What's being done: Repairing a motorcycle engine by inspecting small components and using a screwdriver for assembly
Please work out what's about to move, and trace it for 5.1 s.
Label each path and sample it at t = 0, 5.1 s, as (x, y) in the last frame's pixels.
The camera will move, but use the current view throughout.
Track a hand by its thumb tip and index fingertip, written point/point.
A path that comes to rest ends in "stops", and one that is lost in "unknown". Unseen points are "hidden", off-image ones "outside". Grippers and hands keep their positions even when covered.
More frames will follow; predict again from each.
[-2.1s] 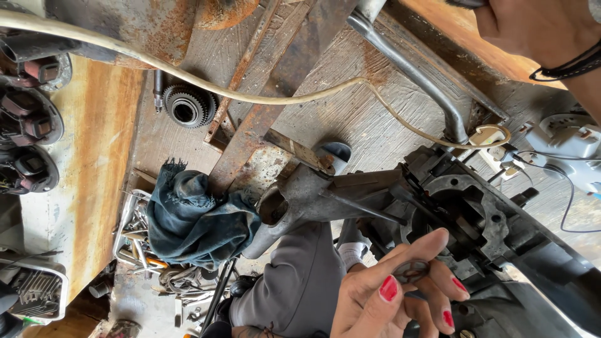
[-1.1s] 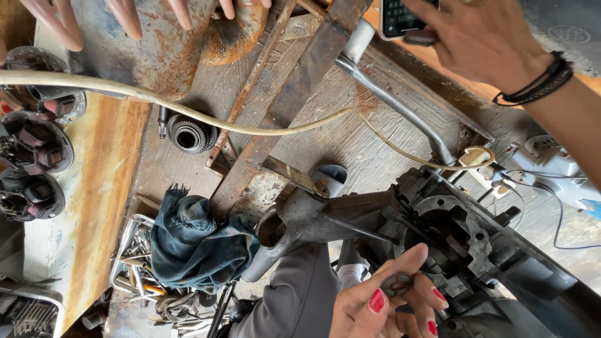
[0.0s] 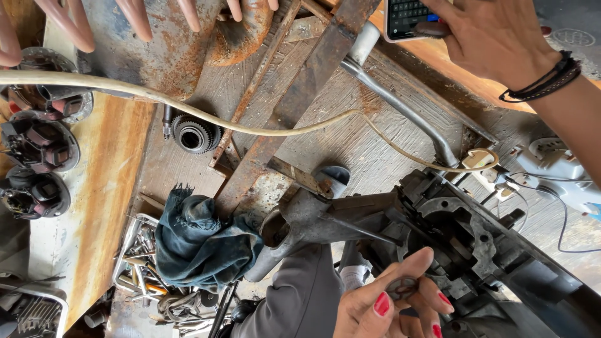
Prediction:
small round metal washer: (402, 288) (412, 261)
left hand: (388, 287)/(429, 254) (393, 257)/(440, 230)

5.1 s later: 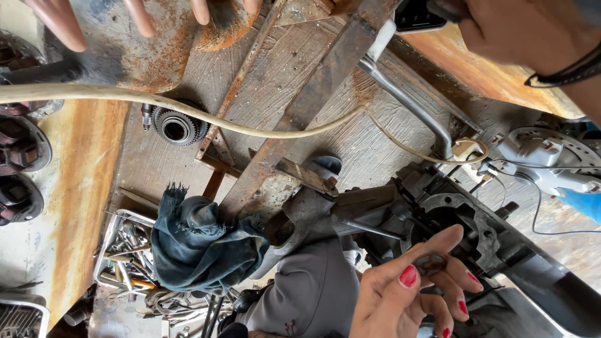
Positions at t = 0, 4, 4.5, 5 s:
short dark metal rod: (447, 9) hidden hidden outside
right hand: (499, 20)/(494, 17) outside outside outside

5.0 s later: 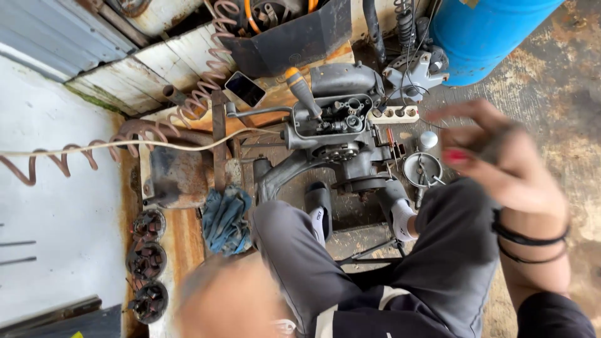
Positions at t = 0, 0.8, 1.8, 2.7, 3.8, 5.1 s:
short dark metal rod: (498, 143) (428, 119) (465, 134) (528, 193) (400, 136) hidden
left hand: (271, 261)/(271, 272) (390, 146)/(385, 144) (436, 159)/(434, 148) (435, 173)/(441, 164) (383, 152)/(388, 150) (342, 123)/(345, 120)
right hand: (456, 155)/(435, 124) (392, 132)/(401, 140) (447, 148)/(447, 146) (512, 192)/(515, 195) (408, 143)/(410, 139) (392, 106)/(386, 105)

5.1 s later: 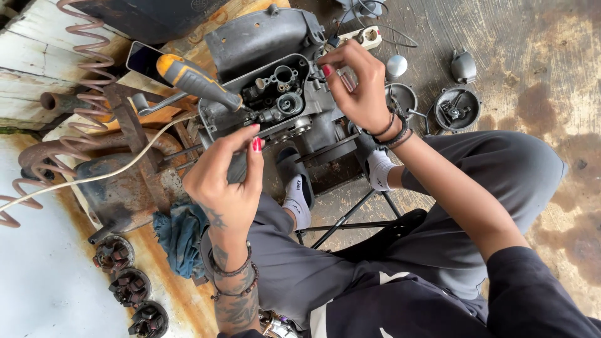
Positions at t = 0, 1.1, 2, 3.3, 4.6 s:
screwdriver with grey and orange handle: (201, 84) hidden (342, 19) (327, 28) (330, 25)
left hand: (253, 137)/(256, 129) (239, 92)/(232, 74) (290, 76)/(286, 52) (305, 73)/(309, 51) (302, 72)/(313, 49)

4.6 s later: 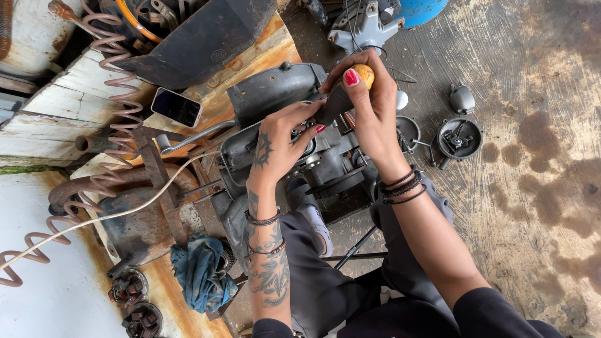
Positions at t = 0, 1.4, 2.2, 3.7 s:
screwdriver with grey and orange handle: (345, 93) (341, 98) (337, 88) (333, 97)
left hand: (318, 122)/(327, 103) (320, 125)/(328, 106) (325, 121)/(324, 115) (319, 125)/(322, 120)
right hand: (349, 71)/(336, 76) (349, 73)/(336, 79) (343, 61)/(335, 69) (332, 62)/(336, 79)

